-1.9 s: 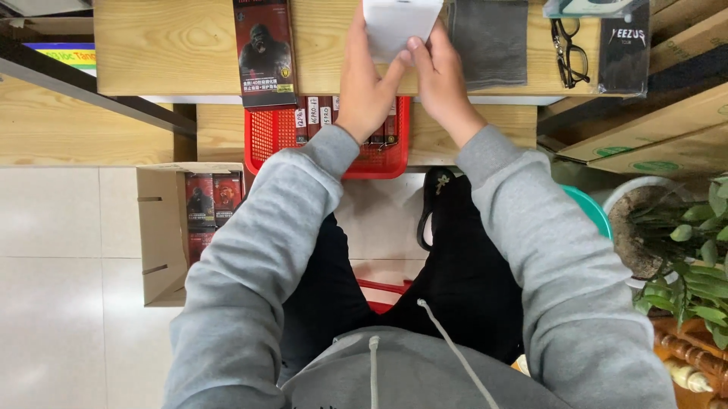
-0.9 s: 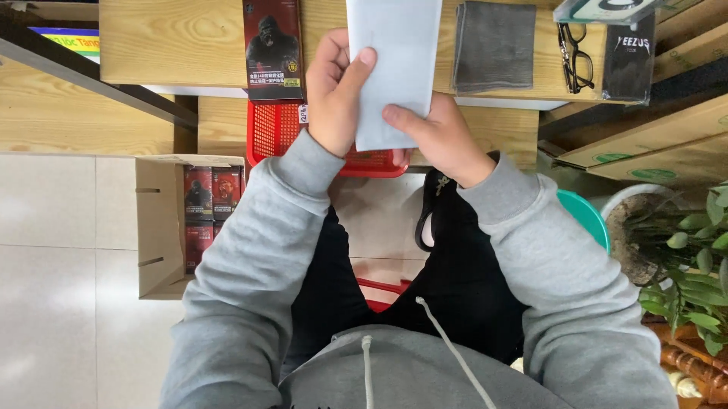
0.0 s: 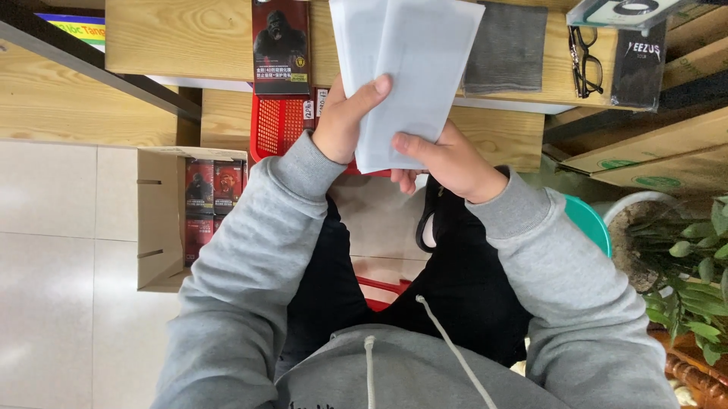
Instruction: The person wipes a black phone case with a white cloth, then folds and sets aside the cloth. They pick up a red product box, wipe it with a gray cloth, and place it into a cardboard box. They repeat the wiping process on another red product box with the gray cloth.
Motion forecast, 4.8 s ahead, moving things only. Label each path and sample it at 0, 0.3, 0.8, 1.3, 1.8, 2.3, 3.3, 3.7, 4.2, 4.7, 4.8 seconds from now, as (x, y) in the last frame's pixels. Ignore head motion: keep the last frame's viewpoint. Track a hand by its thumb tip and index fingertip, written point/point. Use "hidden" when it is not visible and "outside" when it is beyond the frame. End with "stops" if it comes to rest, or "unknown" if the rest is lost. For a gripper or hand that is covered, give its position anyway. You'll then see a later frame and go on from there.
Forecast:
stack of white screen protector sleeves: (405, 77) (406, 76) (408, 70) (414, 55) (431, 42) (429, 41) (408, 58) (422, 24) (413, 23) (413, 29) (406, 29)
left hand: (386, 82)/(404, 65) (374, 79)/(400, 69) (363, 74)/(395, 56) (359, 56)/(392, 39) (367, 48)/(382, 21) (357, 43)/(377, 24) (402, 66)/(397, 33) (406, 45)/(408, 17) (407, 49)/(402, 12) (419, 55)/(392, 10) (432, 56)/(381, 2)
right hand: (393, 139)/(382, 142) (396, 135)/(381, 141) (400, 127)/(384, 137) (412, 109)/(392, 127) (428, 102)/(405, 119) (433, 101)/(408, 112) (413, 96)/(423, 78) (411, 54)/(416, 35) (407, 42)/(428, 13) (404, 53)/(423, 22) (400, 56)/(410, 33)

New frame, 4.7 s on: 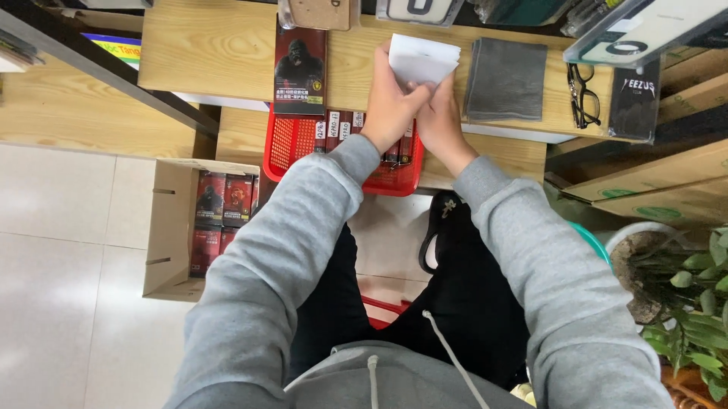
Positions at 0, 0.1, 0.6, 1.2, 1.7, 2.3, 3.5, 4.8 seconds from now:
stack of white screen protector sleeves: (422, 62) (416, 63) (436, 78) (456, 96) (460, 102) (495, 104) (471, 137) hidden
red and black gorilla product box: (299, 66) (299, 66) (299, 66) (394, 97) (398, 139) (396, 140) (377, 138) (402, 171)
left hand: (427, 85)/(404, 45) (439, 87)/(395, 38) (424, 101)/(393, 52) (391, 133)/(370, 73) (407, 168)/(407, 89) (396, 137)/(373, 98) (393, 153)/(396, 104) (395, 143)/(371, 116)
right hand: (413, 83)/(432, 57) (410, 86)/(420, 66) (418, 101)/(421, 97) (444, 95)/(445, 82) (442, 116)/(445, 91) (476, 117)/(494, 73) (425, 148)/(439, 118) (436, 137)/(455, 109)

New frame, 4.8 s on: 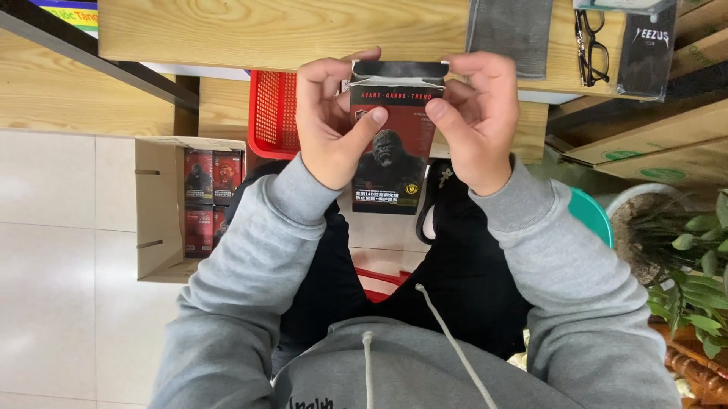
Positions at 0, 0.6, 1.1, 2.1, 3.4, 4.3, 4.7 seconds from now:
red and black gorilla product box: (392, 142) (401, 155) (401, 163) (373, 109) (357, 71) (348, 94) (390, 212)
gray cloth: (510, 32) (510, 32) (510, 32) (510, 32) (357, 131) (348, 159) (407, 121)
left hand: (384, 110)/(356, 79) (383, 106)/(390, 88) (366, 106)/(393, 111) (385, 108)/(348, 37) (333, 91)/(373, 59) (300, 87)/(330, 34) (361, 156)/(386, 91)
right hand: (430, 101)/(452, 67) (435, 102)/(425, 87) (446, 104)/(419, 106) (447, 71)/(468, 15) (361, 237)/(339, 153) (343, 229)/(319, 175) (420, 181)/(399, 120)

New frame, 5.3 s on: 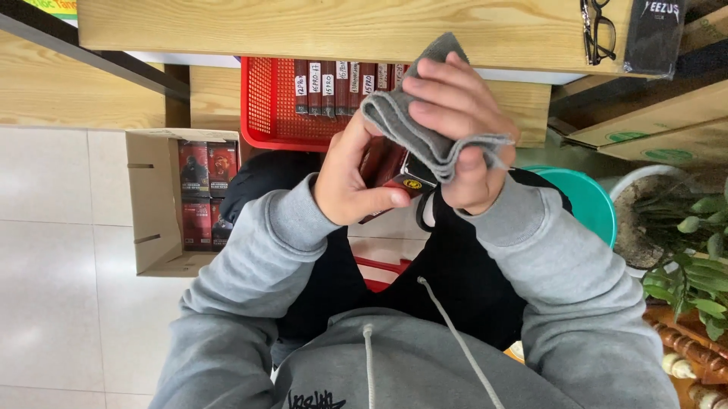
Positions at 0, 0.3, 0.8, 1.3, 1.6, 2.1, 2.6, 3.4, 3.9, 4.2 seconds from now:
red and black gorilla product box: (400, 173) (396, 165) (387, 150) (334, 78) (307, 84) (351, 178) (366, 165) (285, 79) (335, 132) (356, 66)
gray cloth: (430, 114) (410, 143) (439, 95) (349, 146) (340, 159) (384, 112) (389, 112) (376, 163) (386, 85) (352, 127)
left hand: (405, 194)/(401, 122) (412, 184)/(398, 136) (387, 159)/(395, 109) (278, 63)/(320, 17) (244, 54)/(303, 23) (327, 93)/(376, 65) (355, 101)/(390, 70) (222, 51)/(243, 3) (266, 59)/(310, 31) (293, 82)/(346, 48)
right hand: (468, 174)/(409, 125) (448, 219)/(394, 159) (457, 100)/(423, 60) (334, 242)/(301, 197) (320, 249)/(302, 184) (348, 224)/(349, 108) (378, 184)/(390, 76) (373, 133)/(363, 102) (388, 153)/(378, 101) (346, 211)/(330, 136)

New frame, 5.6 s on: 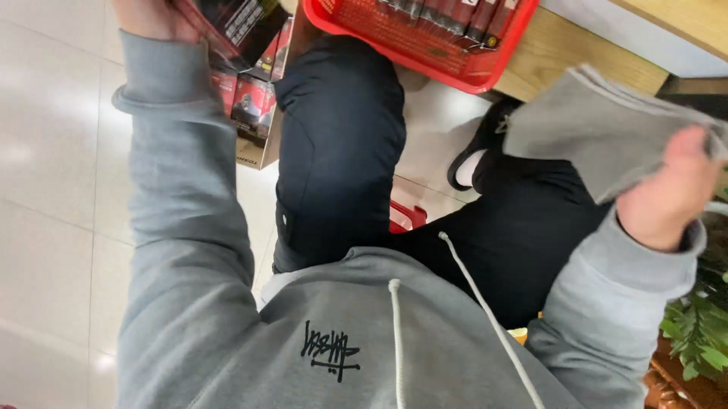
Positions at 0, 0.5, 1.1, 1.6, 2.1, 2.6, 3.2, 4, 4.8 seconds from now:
red and black gorilla product box: hidden (235, 99) (253, 82) (253, 100) (255, 91) (228, 88) hidden hidden hidden
gray cloth: (603, 127) (590, 141) (578, 155) (567, 152) (569, 144) (553, 100) outside outside outside

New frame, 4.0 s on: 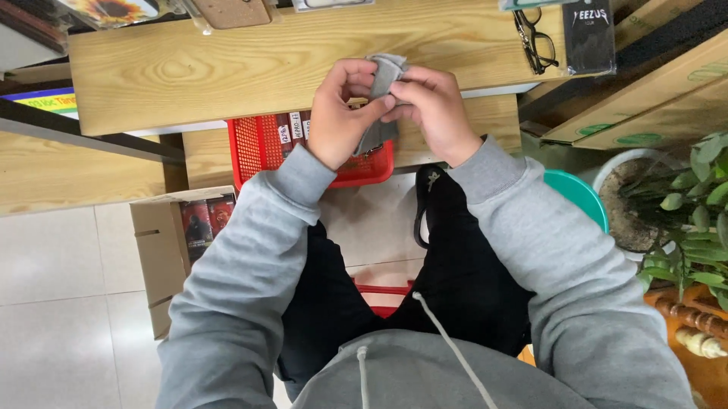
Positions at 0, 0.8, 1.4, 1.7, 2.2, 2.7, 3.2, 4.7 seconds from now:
gray cloth: (381, 100) (380, 89) (395, 92) (402, 116) (398, 128) (379, 132) (380, 123) (399, 61)
left hand: (390, 98)/(376, 74) (356, 78)/(354, 78) (329, 63)/(333, 74) (351, 117)/(344, 78) (399, 139)/(392, 120) (387, 109)/(378, 114) (389, 125)/(368, 118) (322, 74)/(316, 76)
right hand: (390, 85)/(389, 97) (418, 65)/(398, 72) (449, 54)/(448, 64) (422, 94)/(419, 83) (406, 82)/(405, 76) (381, 109)/(385, 72) (388, 100)/(387, 99) (495, 4)/(493, 21)

